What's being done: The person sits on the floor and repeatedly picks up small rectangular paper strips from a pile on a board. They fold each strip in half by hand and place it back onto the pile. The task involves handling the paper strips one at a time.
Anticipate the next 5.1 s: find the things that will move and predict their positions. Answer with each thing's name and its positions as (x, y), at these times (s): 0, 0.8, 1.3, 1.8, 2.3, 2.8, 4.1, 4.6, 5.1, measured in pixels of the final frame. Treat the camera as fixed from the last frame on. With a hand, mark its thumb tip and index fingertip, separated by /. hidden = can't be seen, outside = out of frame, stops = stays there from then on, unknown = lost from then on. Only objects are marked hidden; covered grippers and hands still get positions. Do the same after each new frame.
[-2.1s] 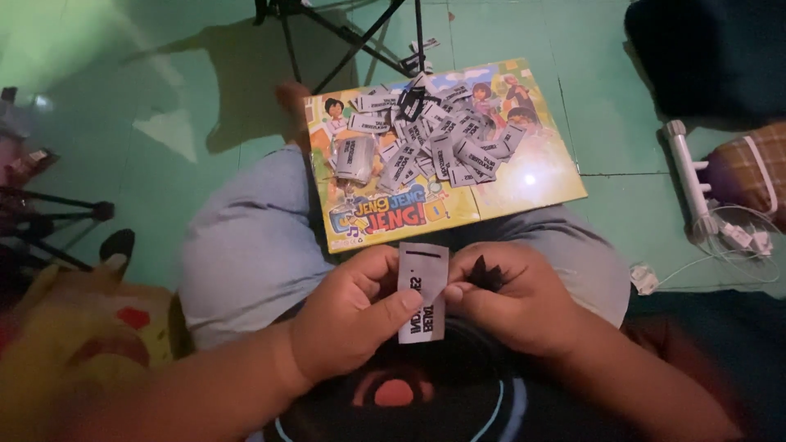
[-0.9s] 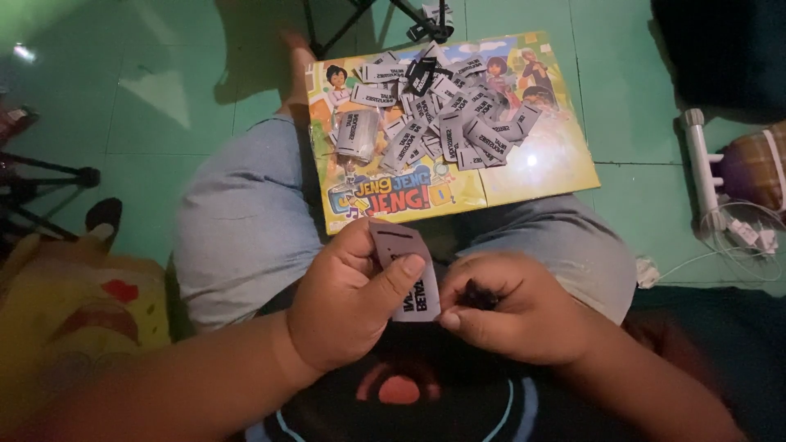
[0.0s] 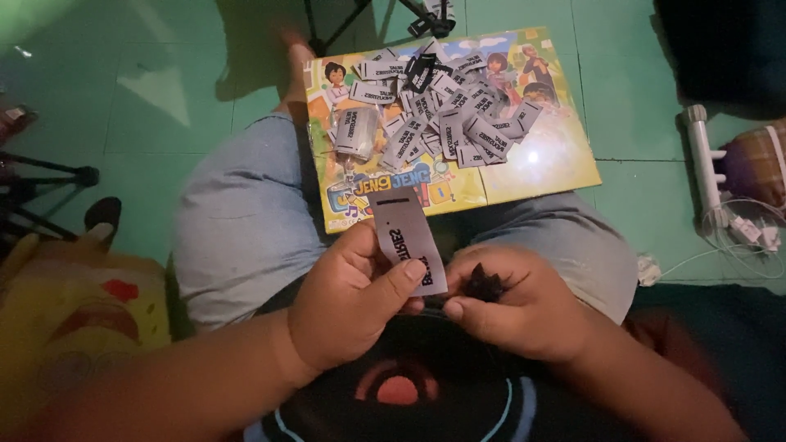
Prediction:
grey printed label strip: (410, 247) (417, 241) (482, 114) (471, 125) stops
small black thread snips: (484, 285) (471, 262) (499, 155) (491, 165) (484, 172) (484, 179) (490, 171) (490, 175) (494, 195)
black folding chair: (375, 10) (375, 10) (375, 10) (375, 10) (375, 10) (375, 10) outside outside outside
yellow cartoon board: (446, 129) (446, 129) (446, 129) (458, 125) (455, 127) (467, 123) (450, 128) (454, 130) (464, 130)
left hand: (418, 266)/(417, 251) (428, 270)/(433, 248) (364, 210)/(366, 195) (313, 78)/(307, 70) (273, 11)/(260, 10) (343, 141)/(342, 122) outside (336, 7)/outside (335, 77)/(338, 21)
right hand: (447, 309)/(449, 304) (438, 281)/(444, 281) (494, 133)/(497, 140) (484, 168)/(484, 159) (480, 180)/(479, 170) (479, 182)/(476, 179) (481, 176)/(481, 185) (484, 184)/(483, 189) (484, 201)/(483, 203)

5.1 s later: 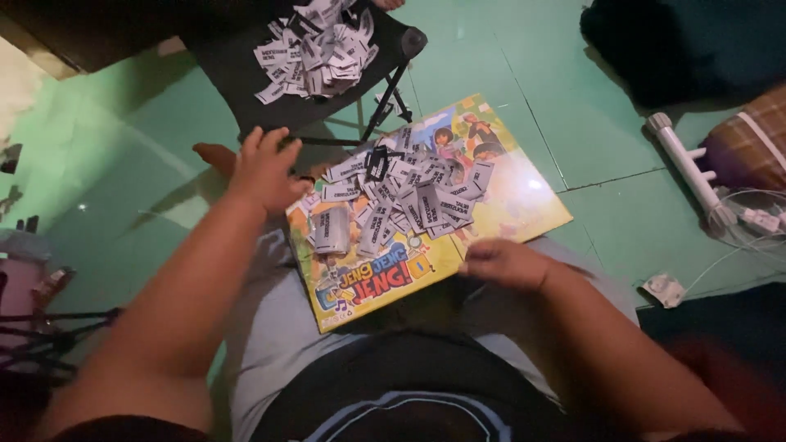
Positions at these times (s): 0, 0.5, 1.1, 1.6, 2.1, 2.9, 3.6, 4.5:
small black thread snips: (468, 259) (448, 336) (430, 292) (434, 283) (438, 276) (436, 274) (439, 263) (433, 272)
clear plastic packet of labels: (330, 230) (330, 230) (331, 231) (366, 240) (365, 243) (362, 243) (358, 246) (350, 243)
black folding chair: (322, 80) (299, 90) stops
left hand: (306, 187)/(299, 143) (355, 371)/(365, 344) (335, 260)/(317, 222) (367, 301)/(351, 253) (350, 276)/(320, 242) (339, 283)/(344, 268) (340, 289)/(339, 291) (343, 285)/(323, 258)
right hand: (459, 268)/(462, 268) (448, 353)/(459, 352) (420, 305)/(415, 306) (423, 285)/(427, 287) (422, 288)/(425, 293) (425, 283)/(426, 289) (428, 270)/(426, 274) (429, 279)/(429, 277)

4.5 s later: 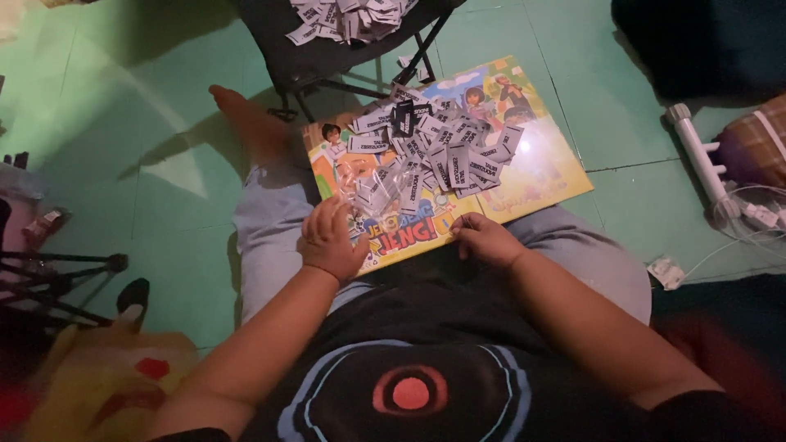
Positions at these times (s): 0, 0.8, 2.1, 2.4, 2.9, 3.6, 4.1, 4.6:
clear plastic packet of labels: (375, 194) (378, 192) (376, 193) (374, 197) (372, 209) stops
left hand: (364, 236)/(348, 206) (364, 239)/(361, 217) (364, 239)/(353, 226) (364, 236)/(346, 235) (359, 234)/(355, 230) (371, 246)/(357, 254) (366, 245)/(362, 239) (368, 247)/(360, 239)

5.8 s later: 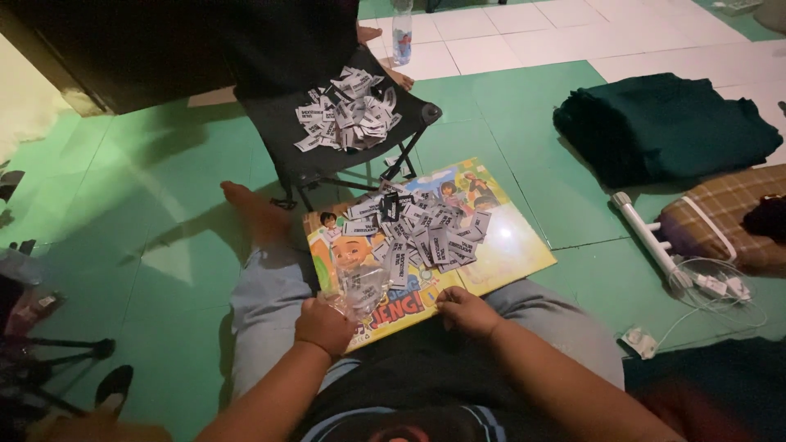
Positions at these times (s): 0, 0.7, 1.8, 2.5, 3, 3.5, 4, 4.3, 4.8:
grey printed label strip: hidden (339, 303) (421, 320) (417, 325) (413, 326) (410, 335) (398, 340) (381, 343) (364, 362)
small black thread snips: (442, 302) (443, 302) hidden (477, 311) (486, 316) (485, 327) (472, 327) (454, 328) (413, 367)
left hand: (351, 313)/(335, 318) (325, 299)/(336, 309) (364, 297)/(408, 295) (402, 328)/(404, 304) (371, 321)/(374, 317) (364, 320)/(371, 315) (344, 322)/(372, 309) (366, 335)/(387, 318) (366, 335)/(382, 338)
right hand: (437, 305)/(434, 303) (437, 309)/(430, 310) (466, 316)/(453, 320) (452, 334)/(436, 323) (441, 324)/(439, 337) (444, 340)/(436, 346) (442, 344)/(434, 340) (429, 347)/(426, 350) (390, 388)/(389, 393)

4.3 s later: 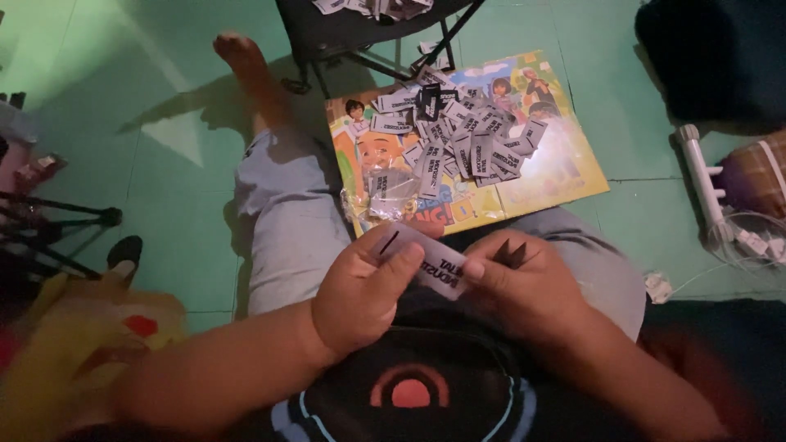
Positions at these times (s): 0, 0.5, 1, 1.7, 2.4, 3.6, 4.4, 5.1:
grey printed label strip: (424, 260) (405, 279) (409, 292) (416, 329) (416, 325) (431, 313) (434, 319) (434, 319)
small black thread snips: (510, 255) (462, 293) (466, 256) (457, 287) (440, 293) (456, 295) (453, 300) (453, 302)
left hand: (412, 250)/(435, 234) (411, 250)/(427, 255) (419, 261)/(432, 265) (438, 290)/(436, 320) (436, 299)/(421, 315) (431, 282)/(445, 294) (440, 289)/(454, 296) (442, 292)/(453, 301)
right hand: (477, 271)/(471, 273) (433, 310)/(430, 315) (475, 267)/(438, 261) (464, 296)/(441, 287) (443, 303)/(436, 293) (456, 305)/(445, 300) (457, 310)/(440, 295) (456, 311)/(441, 305)

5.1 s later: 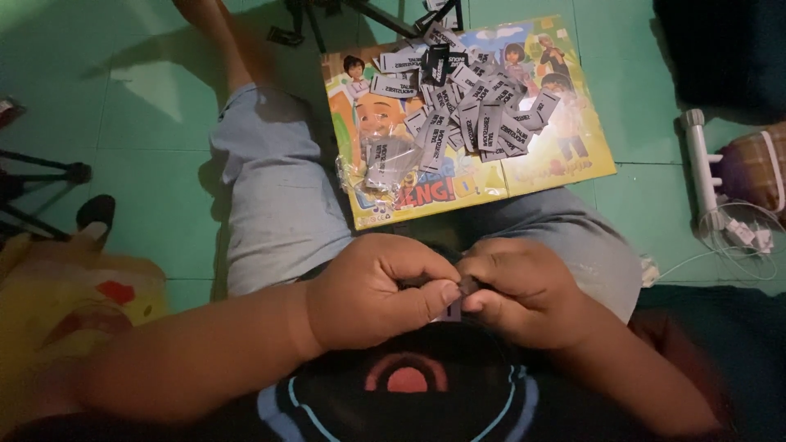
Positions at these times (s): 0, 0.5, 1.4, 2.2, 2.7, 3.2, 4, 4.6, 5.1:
grey printed label strip: (443, 303) (442, 270) (488, 118) stops
small black thread snips: (467, 286) (479, 261) (540, 158) (471, 221) (470, 226) stops
clear plastic packet of labels: (388, 161) (388, 161) (388, 161) (392, 165) (391, 170) (389, 173) (390, 175) (398, 181) (402, 186)
left hand: (457, 276)/(468, 286) (447, 243)/(458, 250) (356, 215)/(349, 207) (366, 198)/(360, 196) (360, 197)/(352, 191) (359, 196)/(356, 186) (369, 205)/(361, 197) (369, 214)/(370, 209) (369, 181)/(368, 187)
right hand: (470, 296)/(453, 289) (463, 294)/(467, 264) (517, 162)/(510, 188) (464, 233)/(468, 237) (468, 237)/(468, 240) (465, 237)/(462, 240) stops

